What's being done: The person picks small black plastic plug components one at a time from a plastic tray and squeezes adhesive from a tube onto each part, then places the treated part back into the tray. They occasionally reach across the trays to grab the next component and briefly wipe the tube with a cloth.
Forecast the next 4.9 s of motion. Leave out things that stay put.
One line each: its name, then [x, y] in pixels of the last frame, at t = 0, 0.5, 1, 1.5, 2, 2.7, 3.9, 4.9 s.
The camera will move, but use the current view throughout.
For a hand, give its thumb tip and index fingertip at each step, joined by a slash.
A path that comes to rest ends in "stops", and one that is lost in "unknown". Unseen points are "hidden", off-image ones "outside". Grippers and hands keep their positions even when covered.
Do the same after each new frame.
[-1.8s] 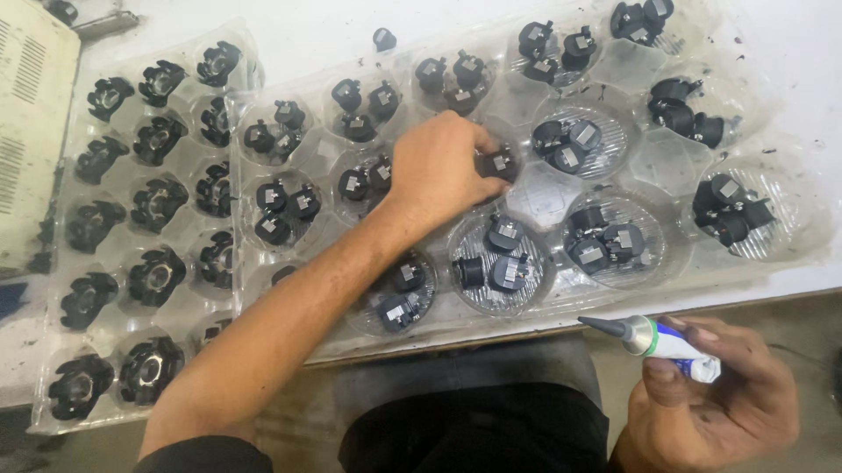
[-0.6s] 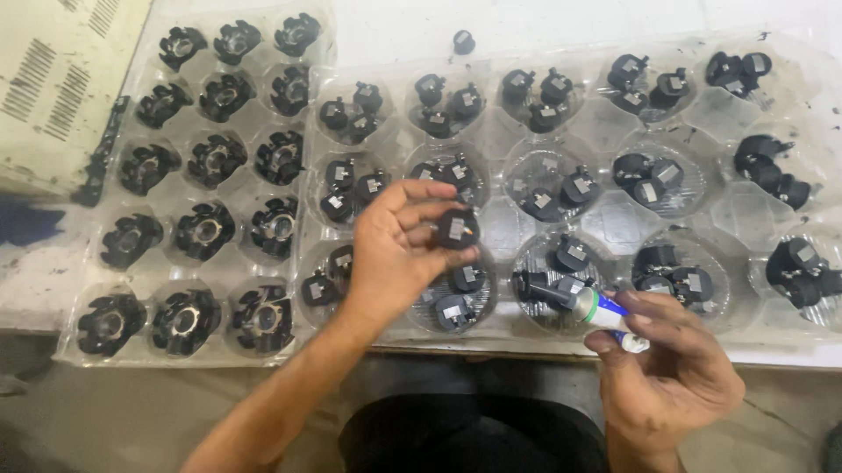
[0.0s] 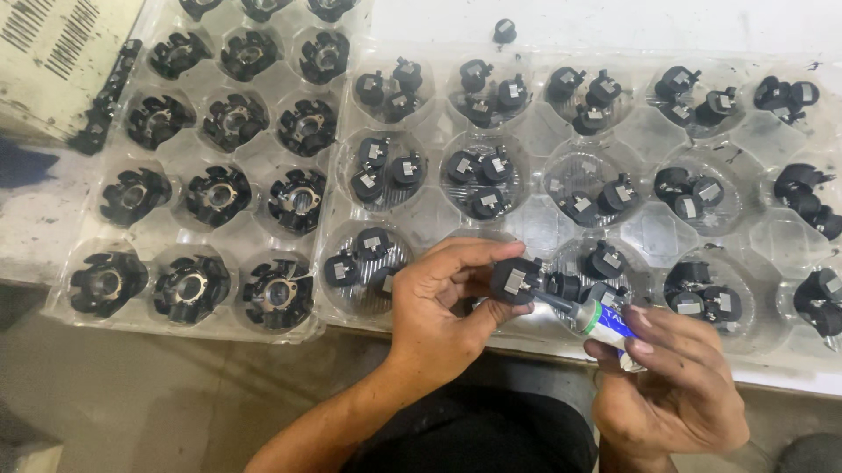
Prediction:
white and blue adhesive tube: [604, 323] [597, 324] [596, 323] [600, 329] [603, 326] [603, 324] [746, 343] [634, 342]
small black plug component: [514, 280] [513, 286] [512, 283] [513, 288] [534, 309] [523, 309] hidden [580, 158]
small black plug component: [579, 206] [579, 206] [579, 206] [579, 206] [579, 206] [579, 206] hidden [533, 291]
left hand: [523, 302]/[518, 252] [521, 308]/[517, 257] [522, 309]/[517, 255] [528, 318]/[521, 258] [534, 333]/[542, 282] [512, 326]/[536, 282] [584, 210]/[554, 174] [538, 313]/[539, 261]
right hand: [601, 335]/[635, 345] [610, 337]/[632, 339] [604, 328]/[627, 343] [603, 333]/[640, 350] [599, 328]/[643, 348] [596, 327]/[637, 339] [725, 348]/[790, 380] [621, 346]/[676, 368]

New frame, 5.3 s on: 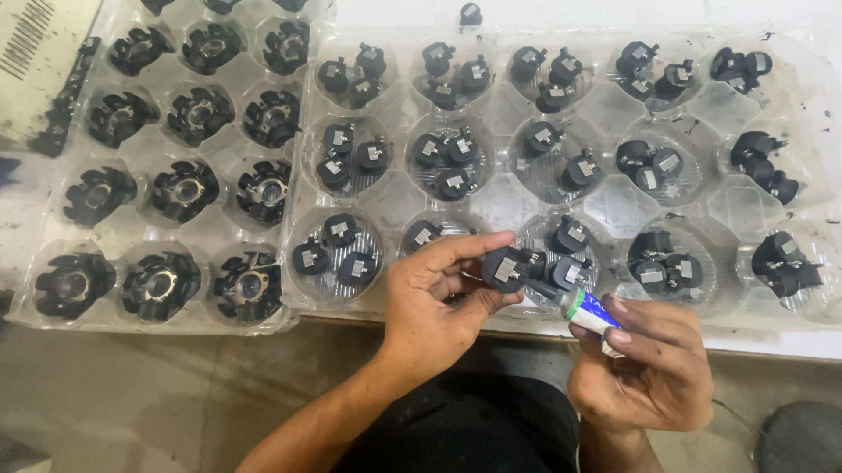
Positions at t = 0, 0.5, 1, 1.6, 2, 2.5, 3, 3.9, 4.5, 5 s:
white and blue adhesive tube: [587, 311] [590, 311] [588, 307] [601, 301] [599, 300] [601, 313] [692, 317] [699, 320] [608, 340] [591, 354]
small black plug component: [504, 269] [507, 268] [501, 262] [527, 286] [524, 284] [523, 291] [521, 187] [540, 182] stops
small black plug component: [533, 264] [533, 264] [533, 264] hidden hidden hidden hidden hidden [494, 283] [499, 301]
left hand: [509, 288]/[510, 240] [512, 291]/[514, 238] [513, 288]/[508, 230] [526, 304]/[535, 259] [520, 301]/[531, 257] [508, 303]/[543, 268] [523, 215]/[523, 161] [523, 262]/[542, 239] [509, 307]/[471, 269] [509, 322]/[500, 267]
right hand: [585, 314]/[623, 333] [587, 310]/[626, 332] [587, 304]/[623, 326] [598, 303]/[643, 324] [592, 300]/[640, 322] [600, 310]/[642, 332] [676, 317]/[736, 346] [694, 330]/[754, 346] [599, 344]/[650, 361] [583, 353]/[579, 405]

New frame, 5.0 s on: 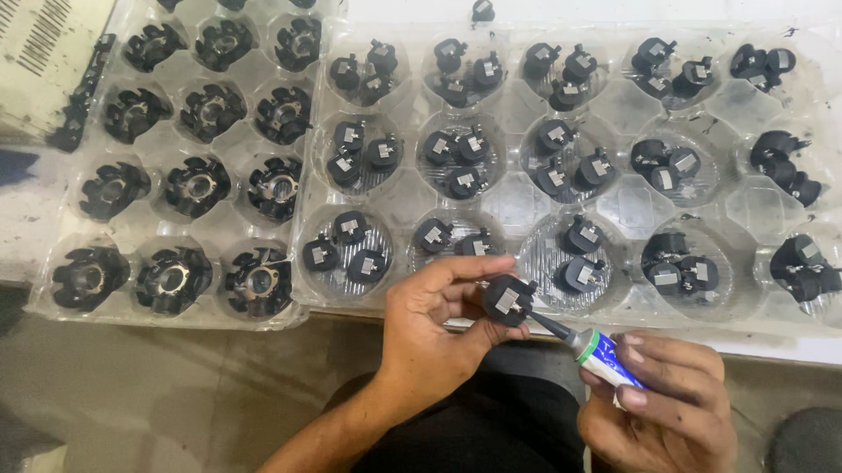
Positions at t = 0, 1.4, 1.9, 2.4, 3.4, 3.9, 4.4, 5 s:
white and blue adhesive tube: [601, 356] [592, 355] [597, 351] [598, 355] [715, 362] [721, 362] [722, 375] [598, 369]
small black plug component: [508, 300] [515, 296] [525, 314] [518, 319] [538, 258] hidden hidden [538, 255]
small black plug component: [580, 275] [580, 275] [580, 275] [580, 275] [580, 275] [577, 290] [573, 305] [502, 309]
left hand: [518, 322]/[510, 265] [525, 324]/[517, 268] [520, 338]/[526, 292] [502, 330]/[526, 297] [528, 272]/[520, 243] [571, 265]/[571, 267] [572, 334]/[585, 286] [511, 331]/[507, 282]
right hand: [593, 355]/[588, 407] [582, 359]/[613, 381] [569, 364]/[621, 382] [579, 370]/[618, 387] [706, 353]/[763, 395] [714, 357]/[776, 401] [697, 376]/[757, 408] [570, 374]/[624, 399]

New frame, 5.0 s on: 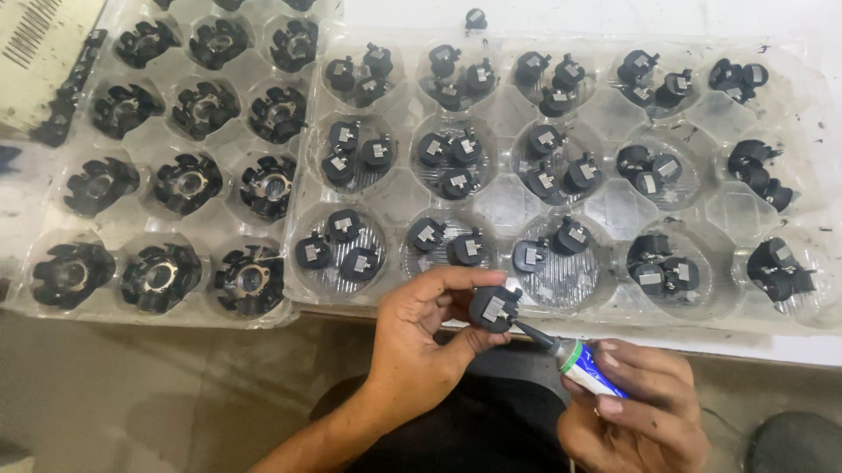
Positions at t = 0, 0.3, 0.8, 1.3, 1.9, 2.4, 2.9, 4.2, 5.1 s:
white and blue adhesive tube: [587, 368] [573, 365] [575, 366] [583, 359] [581, 361] [574, 357] [680, 371] [696, 359] [589, 361]
small black plug component: [493, 309] [494, 310] [494, 307] [494, 311] [507, 326] [500, 321] [521, 292] [572, 282] [572, 282]
small black plug component: [571, 236] [571, 236] [571, 236] [571, 236] [571, 236] [571, 236] [571, 236] hidden [478, 311]
left hand: [501, 331]/[498, 281] [498, 335]/[498, 282] [504, 335]/[502, 277] [504, 338]/[496, 282] [504, 347]/[510, 302] [484, 337]/[516, 301] [522, 322]/[528, 267] [583, 233]/[573, 212] [495, 336]/[478, 269]
right hand: [559, 374]/[612, 397] [554, 379]/[590, 395] [555, 382]/[591, 397] [568, 369]/[605, 389] [555, 373]/[602, 390] [555, 371]/[592, 386] [654, 352]/[715, 383] [681, 354]/[721, 368] [565, 367]/[630, 378]

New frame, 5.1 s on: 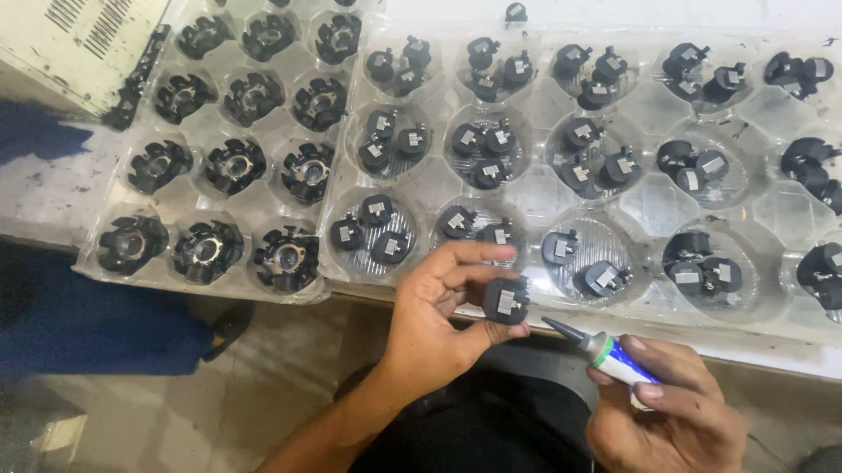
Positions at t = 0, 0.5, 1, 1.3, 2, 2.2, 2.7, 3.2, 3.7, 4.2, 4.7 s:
white and blue adhesive tube: [618, 361] [571, 358] [573, 363] [573, 365] [596, 366] [584, 360] [580, 358] [700, 388] [765, 424] [759, 420] [764, 411]
small black plug component: [505, 301] [491, 299] [491, 303] [491, 302] [509, 321] [509, 322] [501, 319] [521, 284] [620, 229] [614, 246] [614, 246]
small black plug component: [712, 164] [712, 164] [712, 164] [712, 164] [712, 164] [712, 164] [712, 164] [712, 164] [712, 164] [712, 164] [635, 214]
left hand: [521, 328]/[508, 260] [500, 322]/[492, 270] [504, 331]/[497, 274] [503, 332]/[497, 274] [505, 345]/[514, 300] [504, 346]/[514, 301] [486, 332]/[510, 297] [522, 312]/[517, 252] [622, 253]/[587, 218] [648, 221]/[611, 190] [694, 146]/[705, 140]
right hand: [592, 367]/[662, 381] [562, 360]/[581, 382] [561, 367]/[582, 390] [563, 368]/[583, 391] [572, 367]/[608, 392] [566, 369]/[594, 389] [561, 368]/[591, 382] [650, 372]/[714, 406] [732, 400]/[801, 454] [749, 404]/[803, 454] [750, 406]/[802, 452]

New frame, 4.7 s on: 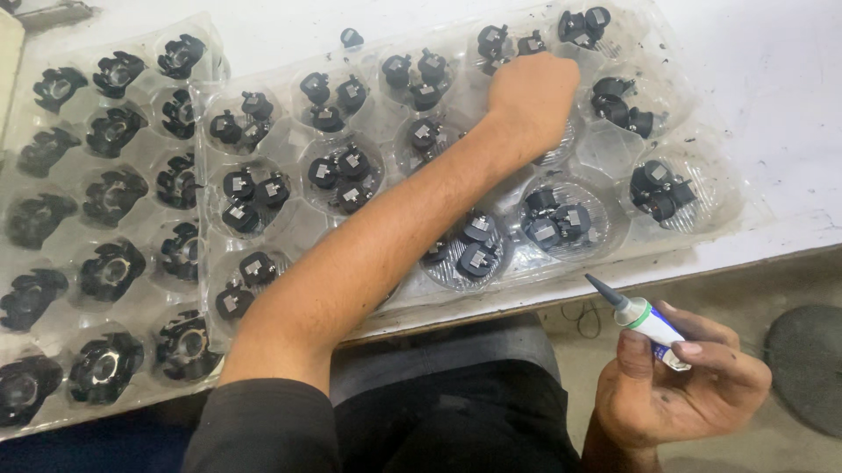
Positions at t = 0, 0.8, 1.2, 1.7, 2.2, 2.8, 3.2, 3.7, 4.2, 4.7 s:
white and blue adhesive tube: [651, 325] [534, 338] [491, 337] [480, 341] [477, 343] [490, 330] [517, 322] [486, 312] [469, 334] [469, 344]
small black plug component: [486, 191] [402, 301] [397, 310] [397, 313] [394, 313] [402, 321] [415, 318] [399, 319] [397, 331] [398, 336]
left hand: [543, 107]/[550, 100] [428, 316]/[403, 276] [411, 323]/[393, 281] [412, 334]/[395, 284] [412, 335]/[392, 285] [414, 342]/[405, 289] [414, 339]/[413, 294] [397, 341]/[402, 294] [389, 353]/[409, 305] [380, 356]/[404, 311]
right hand: [638, 325]/[690, 349] [519, 341]/[569, 349] [486, 337]/[510, 350] [478, 363]/[490, 353] [472, 362]/[488, 355] [480, 330]/[510, 337] [501, 335]/[535, 326] [476, 326]/[513, 318] [468, 343]/[479, 352] [468, 348]/[476, 362]

